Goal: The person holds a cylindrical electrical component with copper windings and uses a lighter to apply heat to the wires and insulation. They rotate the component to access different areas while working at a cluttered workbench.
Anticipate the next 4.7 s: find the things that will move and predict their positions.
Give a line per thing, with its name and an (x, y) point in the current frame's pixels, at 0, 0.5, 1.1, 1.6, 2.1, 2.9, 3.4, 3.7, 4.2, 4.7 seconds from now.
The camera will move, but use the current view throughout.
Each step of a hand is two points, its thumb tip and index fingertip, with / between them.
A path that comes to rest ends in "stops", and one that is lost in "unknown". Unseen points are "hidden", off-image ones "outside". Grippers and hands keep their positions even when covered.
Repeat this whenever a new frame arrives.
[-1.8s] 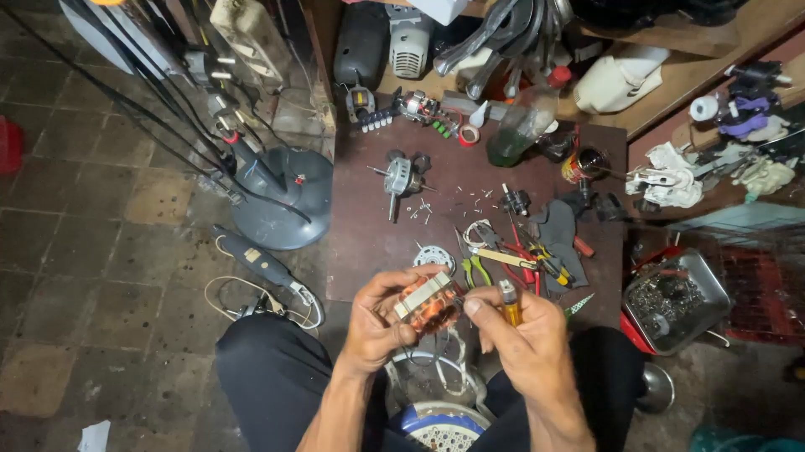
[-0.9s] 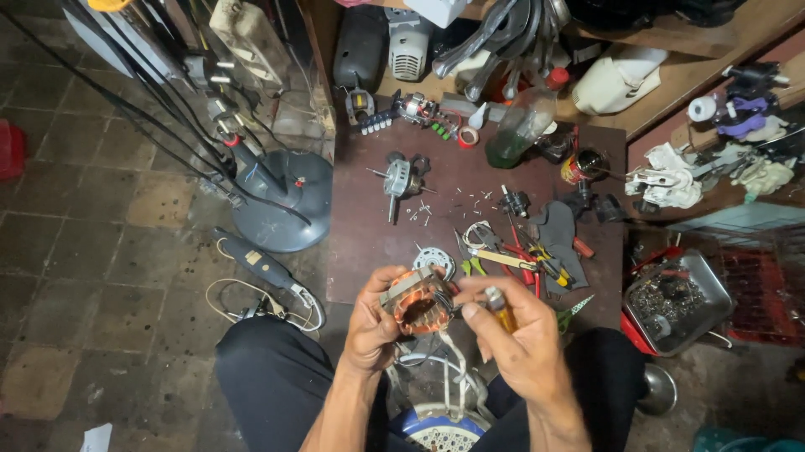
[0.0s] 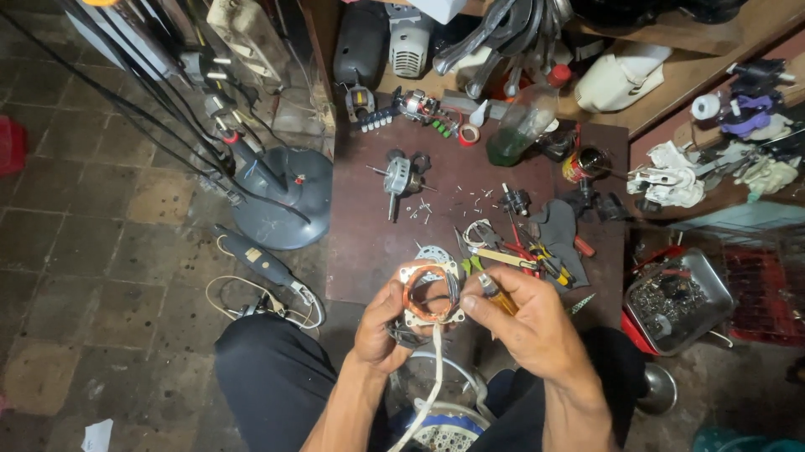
orange lighter: (498, 295) (512, 296) (508, 284) (503, 276) (513, 283) (507, 277) (484, 301) (485, 313) stops
left hand: (401, 285)/(435, 266) (408, 273)/(449, 274) (420, 317)/(449, 286) (417, 313)/(459, 298) (424, 318)/(436, 276) (434, 313)/(425, 260) (443, 315)/(401, 268) (446, 312)/(405, 275) stops
right hand: (465, 299)/(465, 304) (474, 297)/(472, 282) (461, 290)/(464, 280) (460, 284)/(467, 279) (471, 284)/(474, 279) (477, 271)/(478, 250) (480, 299)/(470, 268) (480, 298)/(478, 284) stops

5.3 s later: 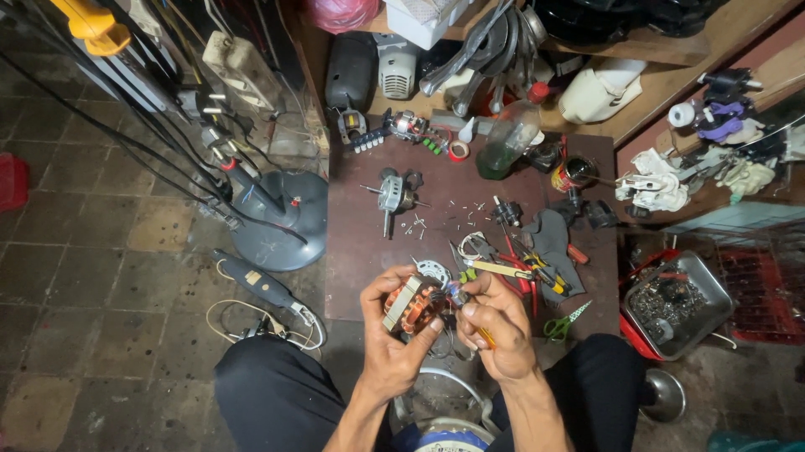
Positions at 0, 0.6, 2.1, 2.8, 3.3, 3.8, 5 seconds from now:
copper-wound motor stator with white cable: (411, 305) (412, 305) (411, 314) (418, 321) (427, 325) (423, 318) (426, 317)
orange lighter: (477, 320) (477, 322) (591, 311) (511, 306) (508, 306) (539, 306) (505, 320)
left hand: (437, 322)/(401, 285) (437, 322)/(401, 283) (435, 334)/(397, 290) (439, 335)/(402, 303) (444, 343)/(413, 307) (445, 345)/(415, 288) (443, 342)/(415, 283)
right hand: (467, 309)/(465, 296) (468, 310)/(466, 296) (550, 310)/(557, 329) (467, 312)/(495, 296) (475, 314)/(507, 296) (505, 302)/(506, 288) (471, 314)/(475, 298)

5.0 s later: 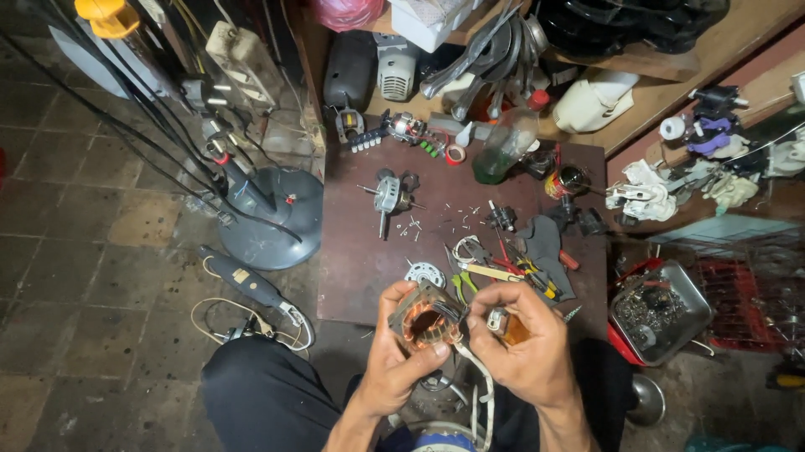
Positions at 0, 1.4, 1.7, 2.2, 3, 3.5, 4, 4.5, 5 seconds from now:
orange lighter: (508, 326) (507, 329) (511, 341) (490, 348) (500, 343) (501, 346) (484, 341) (514, 334) (526, 340)
left hand: (446, 347)/(417, 287) (455, 346)/(432, 291) (448, 344)/(432, 293) (451, 350)/(433, 293) (457, 351)/(433, 292) (450, 351)/(426, 293) (456, 352)/(425, 297) (458, 354)/(434, 294) (449, 346)/(424, 293)
right hand: (473, 320)/(478, 303) (482, 327)/(517, 315) (483, 319)/(481, 308) (501, 337)/(480, 321) (485, 317)/(491, 319) (479, 321)/(481, 317) (478, 326)/(484, 323) (490, 320)/(495, 327) (490, 323)/(500, 312)

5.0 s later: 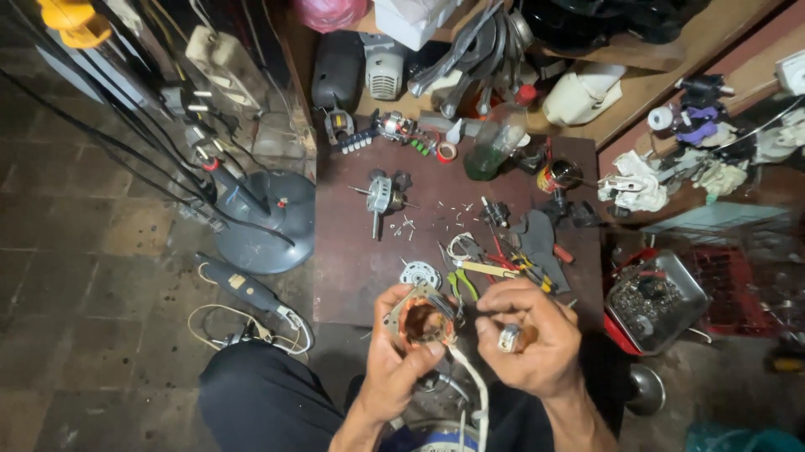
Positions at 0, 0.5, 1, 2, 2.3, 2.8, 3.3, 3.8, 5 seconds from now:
copper-wound motor stator with white cable: (423, 320) (427, 326) (414, 320) (425, 328) (430, 329) (433, 335) (436, 344) (426, 336) (423, 336)
orange lighter: (516, 336) (499, 329) (571, 298) (490, 308) (497, 310) (502, 321) (506, 337) (506, 330) (502, 337)
left hand: (440, 346)/(414, 293) (450, 350)/(415, 298) (419, 349)/(411, 293) (411, 338)/(446, 314) (415, 343)/(443, 327) (418, 351)/(432, 343) (422, 364)/(443, 346) (423, 368)/(433, 305) (425, 365)/(420, 305)
right hand: (480, 320)/(490, 309) (468, 324)/(499, 317) (542, 279)/(547, 276) (453, 314)/(459, 274) (460, 324)/(467, 288) (463, 325)/(484, 302) (469, 340)/(489, 317) (472, 341)/(500, 316) (467, 336)/(457, 323)

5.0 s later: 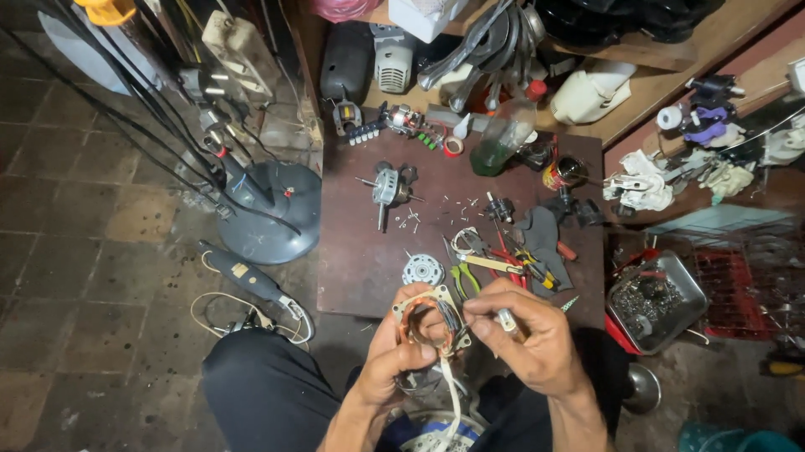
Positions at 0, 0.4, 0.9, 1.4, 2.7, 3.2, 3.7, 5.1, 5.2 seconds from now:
orange lighter: (511, 325) (505, 325) (505, 317) (510, 317) (543, 326) (539, 334) (540, 342) (531, 365) (529, 365)
left hand: (433, 352)/(429, 294) (437, 351)/(424, 291) (441, 348)/(421, 290) (448, 345)/(420, 291) (441, 342)/(418, 271) (434, 340)/(438, 283) (430, 344)/(441, 287) (416, 361)/(435, 292) (412, 356)/(437, 297)
right hand: (476, 323)/(466, 310) (467, 327)/(470, 325) (471, 322)/(471, 330) (475, 320)/(469, 313) (504, 312)/(501, 297) (496, 320)/(498, 308) (494, 326)/(498, 316) (484, 349)/(484, 344) (482, 347)/(481, 345)

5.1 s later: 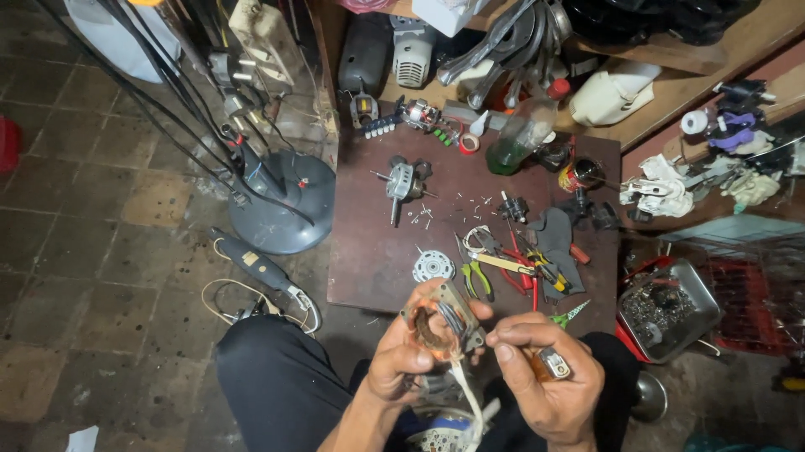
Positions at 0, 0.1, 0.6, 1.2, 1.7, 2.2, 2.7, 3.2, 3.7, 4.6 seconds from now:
copper-wound motor stator with white cable: (443, 323) (441, 322) (442, 318) (443, 315) (445, 313) (444, 299) (455, 274) (496, 268) (504, 286) (486, 320)
orange lighter: (548, 364) (547, 364) (544, 360) (545, 349) (539, 346) (587, 369) (524, 333) hidden hidden (572, 284)
left hand: (432, 354)/(452, 286) (428, 349)/(453, 292) (426, 348)/(480, 307) (453, 357)/(437, 276) (450, 357)/(430, 275) (459, 332)/(422, 277) (483, 295)/(438, 259) (528, 297)/(481, 257) (522, 324)/(496, 263) (479, 327)/(496, 277)
right hand: (501, 345)/(500, 340) (499, 344)/(498, 341) (497, 341)/(496, 339) (500, 337)/(501, 324) (489, 339)/(493, 322) (558, 322)/(565, 329) (503, 323)/(494, 311) (540, 283)/(512, 298) (527, 302)/(509, 288) (528, 284)/(526, 269)

